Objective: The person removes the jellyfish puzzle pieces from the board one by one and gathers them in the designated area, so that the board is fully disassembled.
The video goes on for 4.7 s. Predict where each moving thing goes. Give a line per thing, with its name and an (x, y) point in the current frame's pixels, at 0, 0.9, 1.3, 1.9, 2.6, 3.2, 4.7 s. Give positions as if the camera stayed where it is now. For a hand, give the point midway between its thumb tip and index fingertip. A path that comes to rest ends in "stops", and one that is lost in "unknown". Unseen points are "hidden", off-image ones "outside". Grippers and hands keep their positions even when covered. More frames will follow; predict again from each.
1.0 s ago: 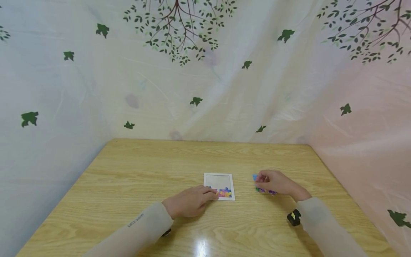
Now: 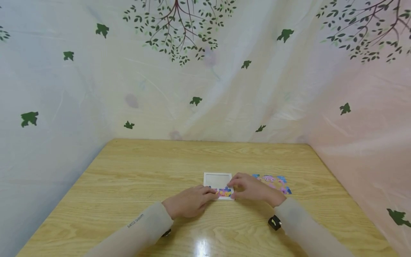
purple, blue and orange puzzle piece: (226, 192) (227, 192) (229, 191) (259, 192) (288, 199) (290, 201) hidden
right hand: (229, 191) (229, 191) (231, 190) (259, 190) (288, 197) (289, 199) (234, 188)

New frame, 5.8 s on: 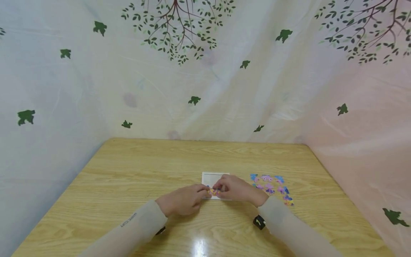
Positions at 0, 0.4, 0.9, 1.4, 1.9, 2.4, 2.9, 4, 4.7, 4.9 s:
pink and orange puzzle piece: (215, 192) (216, 191) (225, 192) (262, 196) (273, 199) (274, 200) stops
right hand: (216, 192) (216, 192) (223, 192) (260, 195) (272, 198) (271, 198) (270, 196) (218, 190) (211, 191) (211, 191)

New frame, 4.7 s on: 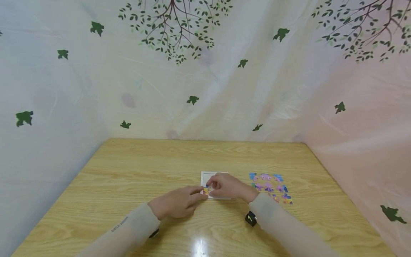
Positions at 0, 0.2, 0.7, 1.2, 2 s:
yellow-orange puzzle piece with blue tab: (206, 190) (207, 190) (207, 190) (221, 190) (258, 196)
right hand: (210, 191) (209, 190) (208, 188) (220, 187) (258, 192)

